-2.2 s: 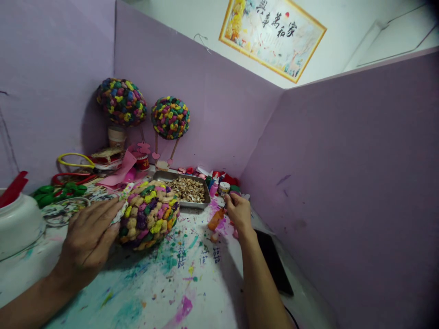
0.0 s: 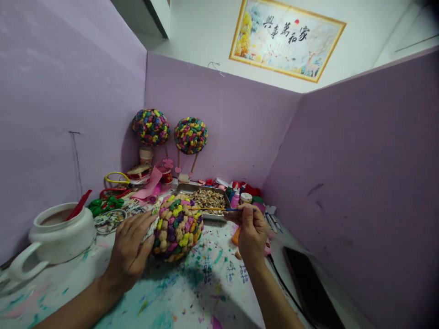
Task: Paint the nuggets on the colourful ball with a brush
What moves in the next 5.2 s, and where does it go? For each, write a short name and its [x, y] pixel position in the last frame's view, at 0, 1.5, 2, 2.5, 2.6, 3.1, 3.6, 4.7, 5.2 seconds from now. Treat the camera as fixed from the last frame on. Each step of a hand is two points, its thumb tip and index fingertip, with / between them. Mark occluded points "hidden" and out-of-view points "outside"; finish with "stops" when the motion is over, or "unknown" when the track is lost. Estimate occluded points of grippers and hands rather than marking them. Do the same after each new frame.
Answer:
thin paintbrush: [223, 209] [225, 211] [225, 208] [223, 212] [223, 211] [219, 215] [218, 215] [221, 216] [232, 200]
right hand: [247, 205]/[238, 209] [245, 205]/[238, 210] [245, 207]/[238, 210] [244, 209]/[237, 212] [243, 208]/[236, 212] [232, 207]/[230, 219] [230, 207]/[230, 229] [226, 222]/[228, 223] [242, 209]/[245, 211]

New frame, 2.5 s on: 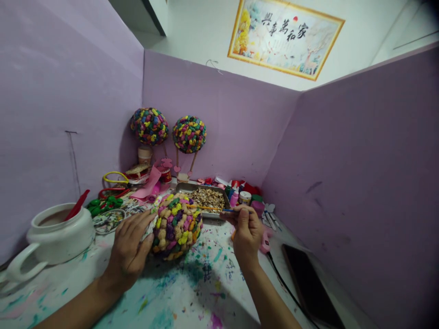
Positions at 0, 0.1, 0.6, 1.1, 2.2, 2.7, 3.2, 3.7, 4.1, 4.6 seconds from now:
thin paintbrush: [222, 211] [222, 210] [218, 214] [217, 214] [220, 215] [231, 198] [233, 206] [221, 208] [222, 211] [222, 212]
right hand: [243, 208]/[236, 211] [242, 207]/[235, 210] [231, 206]/[229, 217] [229, 206]/[229, 227] [225, 221]/[227, 222] [241, 208]/[244, 209] [247, 203]/[249, 206] [242, 207]/[234, 209] stops

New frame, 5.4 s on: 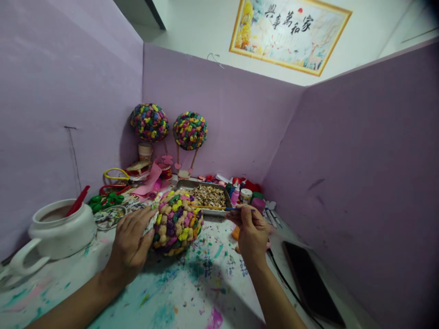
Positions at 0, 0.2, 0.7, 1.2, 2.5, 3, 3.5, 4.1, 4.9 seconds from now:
colourful nugget ball: [177, 222] [177, 222] [177, 222] [177, 221] [173, 221] [167, 219] [167, 221] [177, 222] [175, 225]
thin paintbrush: [224, 209] [222, 206] [229, 206] [245, 206] [215, 203] [211, 202] [208, 202] [215, 207] [211, 211]
crumpled white tissue: [153, 216] [153, 216] [153, 216] [152, 216] [147, 211] [136, 208] [135, 212] [149, 218] [149, 210]
left hand: [150, 229]/[157, 210] [149, 229]/[157, 211] [150, 229]/[157, 211] [151, 229]/[157, 208] [143, 223]/[151, 208] [137, 210]/[140, 205] [138, 212]/[141, 206] [146, 220]/[145, 217] [146, 219]/[152, 208]
right hand: [244, 205]/[236, 208] [243, 204]/[236, 207] [252, 202]/[244, 206] [270, 204]/[258, 207] [229, 214]/[224, 210] [221, 215]/[214, 209] [217, 211]/[210, 207] [227, 217]/[220, 213] [224, 226]/[218, 219]

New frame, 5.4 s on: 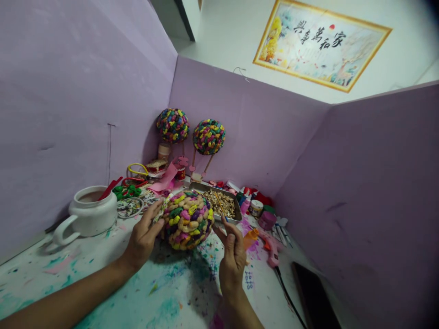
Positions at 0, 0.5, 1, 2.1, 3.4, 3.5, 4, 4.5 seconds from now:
colourful nugget ball: [187, 220] [190, 223] [197, 222] [194, 225] [196, 231] stops
thin paintbrush: [222, 217] [224, 215] [229, 215] [230, 214] [261, 228] [264, 227] [262, 228] [260, 229]
crumpled white tissue: [163, 208] [167, 214] [177, 215] [172, 202] [176, 206] stops
left hand: [163, 216]/[163, 200] [162, 224]/[171, 207] [169, 232]/[180, 210] [167, 221]/[176, 205] [168, 228]/[177, 210] stops
right hand: [231, 233]/[224, 225] [236, 231]/[230, 225] [241, 228]/[234, 223] [241, 225]/[234, 219] [266, 215]/[262, 227] [268, 216]/[265, 228] [266, 217]/[264, 230] [264, 217]/[265, 232]

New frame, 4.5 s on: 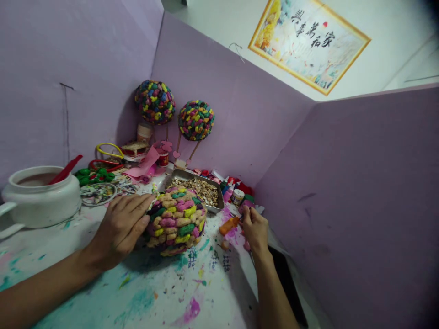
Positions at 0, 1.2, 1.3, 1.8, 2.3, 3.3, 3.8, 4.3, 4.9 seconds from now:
thin paintbrush: [241, 217] [233, 228] [230, 230] [221, 227] [221, 227] [229, 228] [223, 226] [225, 227] [221, 229]
crumpled white tissue: [154, 194] [152, 202] [153, 203] [153, 202] stops
right hand: [246, 205]/[245, 219] [275, 231]/[254, 234] [271, 233]/[250, 235] [254, 226]/[238, 229] [251, 226]/[237, 229] [256, 229]/[241, 232] [252, 224]/[238, 227] [253, 226]/[239, 229] [249, 228]/[236, 230]

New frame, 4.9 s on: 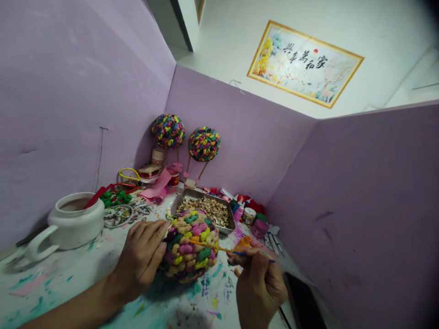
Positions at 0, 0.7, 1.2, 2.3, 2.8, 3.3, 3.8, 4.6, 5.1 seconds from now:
colourful nugget ball: [190, 246] [189, 244] [188, 243] [186, 240] [178, 231] [177, 230] [176, 230] [174, 237] [180, 236]
thin paintbrush: [233, 252] [297, 240] [272, 229] [242, 241] [234, 241] [243, 246] [245, 246] [228, 238] [229, 243]
crumpled white tissue: [168, 221] [166, 223] [167, 222] [163, 217] [157, 212] [155, 212] [155, 212] [157, 214] [157, 218]
left hand: [161, 243]/[174, 224] [159, 242]/[171, 223] [159, 242]/[172, 222] [156, 233]/[167, 217] [150, 221]/[158, 214] [150, 220]/[156, 214] [147, 224]/[156, 215] [152, 221]/[159, 213] [154, 222]/[161, 216]
right hand: [260, 252]/[248, 254] [329, 237]/[306, 242] [281, 219]/[276, 233] [262, 244]/[255, 245] [250, 245]/[245, 249] [271, 246]/[259, 248] [273, 249]/[261, 251] [247, 241]/[241, 244] [246, 243]/[241, 246]

